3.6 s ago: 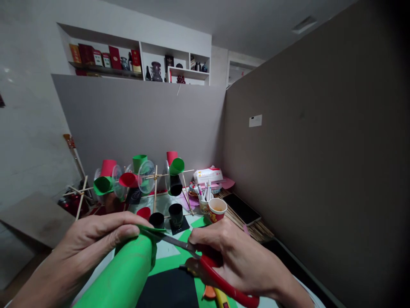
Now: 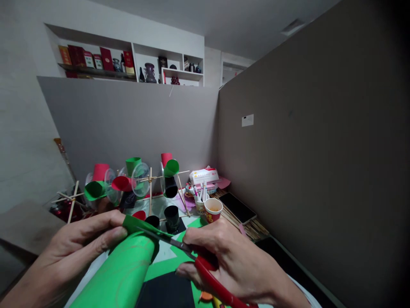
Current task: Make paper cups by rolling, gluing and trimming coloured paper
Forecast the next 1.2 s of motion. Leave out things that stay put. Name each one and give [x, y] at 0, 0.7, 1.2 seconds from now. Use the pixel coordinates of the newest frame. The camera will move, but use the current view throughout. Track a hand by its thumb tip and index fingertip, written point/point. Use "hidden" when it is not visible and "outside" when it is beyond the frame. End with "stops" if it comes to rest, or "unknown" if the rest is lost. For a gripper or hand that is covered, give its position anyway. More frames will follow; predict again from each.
green paper cup with square base: [123, 267] [116, 267] [115, 271]
right hand: [178, 276]/[205, 269] [168, 295]/[203, 262] [177, 272]/[203, 269]

